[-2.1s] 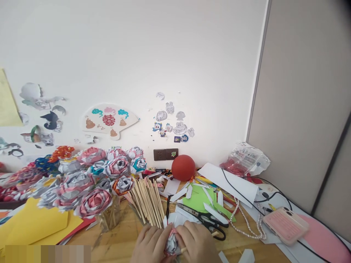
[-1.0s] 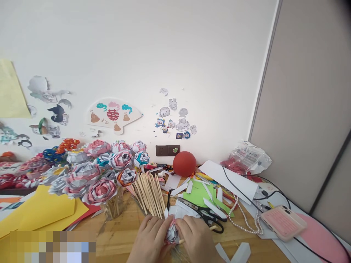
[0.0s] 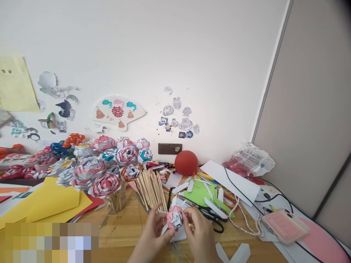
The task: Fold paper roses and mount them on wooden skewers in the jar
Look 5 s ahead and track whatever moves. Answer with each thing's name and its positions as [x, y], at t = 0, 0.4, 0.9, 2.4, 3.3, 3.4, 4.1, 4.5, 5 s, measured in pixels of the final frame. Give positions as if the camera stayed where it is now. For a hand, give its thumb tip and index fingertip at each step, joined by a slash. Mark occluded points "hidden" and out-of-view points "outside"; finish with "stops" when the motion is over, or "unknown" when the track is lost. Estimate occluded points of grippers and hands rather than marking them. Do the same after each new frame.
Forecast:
pink and white paper rose: [175, 218] [170, 220] [169, 226] [171, 228] stops
left hand: [171, 226]/[168, 206] [167, 223]/[172, 216] [167, 218]/[173, 218] [170, 220]/[174, 221] [170, 220]/[174, 220] [170, 220]/[174, 220] [170, 222]/[175, 221] [168, 222]/[173, 218] [171, 222]/[177, 221]
right hand: [186, 215]/[183, 218] [183, 217]/[180, 219] [180, 222]/[177, 222] [181, 220]/[180, 224] [180, 222]/[177, 223] [181, 223]/[177, 221] [178, 224]/[175, 226] [180, 220]/[177, 224] [177, 219]/[178, 223]

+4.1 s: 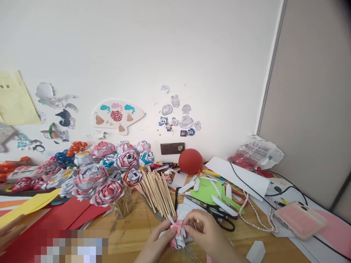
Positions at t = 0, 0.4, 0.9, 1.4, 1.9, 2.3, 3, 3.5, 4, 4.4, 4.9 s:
left hand: [178, 225]/[183, 222] [176, 225]/[180, 220] [179, 226]/[185, 223] [179, 225]/[183, 224] [179, 226]/[184, 229] [179, 225]/[183, 229] [177, 226]/[183, 224] [177, 226]/[184, 224] [177, 226]/[184, 225] [179, 225]/[185, 227] [179, 226]/[184, 230]

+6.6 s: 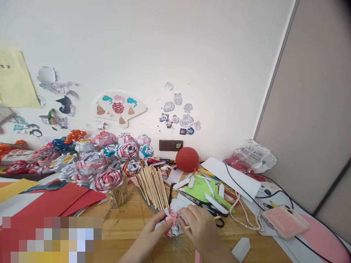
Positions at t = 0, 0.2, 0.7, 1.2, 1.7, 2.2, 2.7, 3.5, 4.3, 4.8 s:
pink and white paper rose: [172, 224] [172, 223] [173, 224] [173, 219] [173, 228] stops
left hand: [175, 219]/[177, 221] [174, 217]/[177, 218] [173, 216]/[176, 218] [170, 213]/[174, 215] [175, 217]/[174, 229] [175, 218]/[174, 231] stops
right hand: [180, 217]/[180, 218] [182, 216]/[180, 220] [182, 217]/[178, 217] [183, 211]/[180, 214] [178, 219]/[178, 223] [179, 216]/[179, 224] [179, 217]/[179, 223] [178, 219]/[180, 225] [181, 221]/[178, 227] [180, 220]/[181, 225]

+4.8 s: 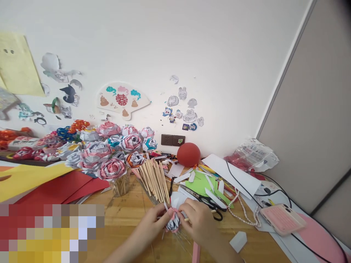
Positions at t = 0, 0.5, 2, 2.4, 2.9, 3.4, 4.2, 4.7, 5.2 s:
pink and white paper rose: [173, 221] [174, 225] [174, 222] [173, 222] [174, 225] [174, 226] [173, 228] [173, 229] [172, 232]
wooden skewer: [187, 220] hidden [184, 221] hidden hidden hidden [185, 227] [184, 224] [182, 228]
left hand: [177, 209]/[174, 222] [178, 214]/[175, 226] [177, 210]/[175, 222] [177, 209]/[174, 222] [176, 211]/[174, 220] [176, 212]/[173, 220] [176, 213]/[174, 221] [176, 215]/[174, 223] [176, 217]/[174, 226]
right hand: [181, 211]/[181, 215] [179, 213]/[180, 218] [181, 211]/[181, 216] [181, 212]/[180, 217] [176, 222]/[175, 222] [178, 216]/[178, 218] [179, 217]/[175, 219] [178, 218]/[175, 221] [175, 221]/[176, 226]

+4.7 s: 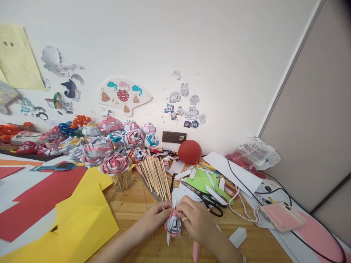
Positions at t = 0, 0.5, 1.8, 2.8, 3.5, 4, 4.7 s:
pink and white paper rose: [174, 224] [173, 227] [173, 223] [174, 225] [174, 224] [175, 214] [176, 204]
left hand: [178, 210]/[175, 218] [177, 213]/[175, 221] [177, 209]/[174, 217] [178, 211]/[175, 222] [178, 207]/[172, 218] [175, 202]/[172, 211] [172, 200]/[173, 200]
right hand: [179, 213]/[176, 216] [177, 216]/[177, 221] [179, 214]/[176, 214] [176, 213]/[175, 215] [178, 213]/[177, 212] [182, 206]/[181, 204] [185, 202]/[180, 204]

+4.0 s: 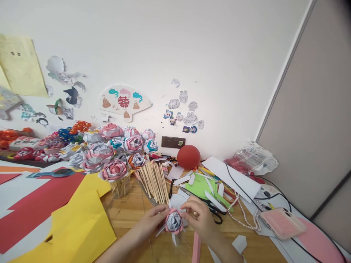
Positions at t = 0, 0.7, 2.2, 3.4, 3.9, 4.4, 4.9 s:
pink and white paper rose: [174, 221] [175, 211] stops
left hand: [174, 209]/[171, 219] [171, 206]/[172, 207] stops
right hand: [181, 213]/[180, 211] [184, 209]/[179, 210] stops

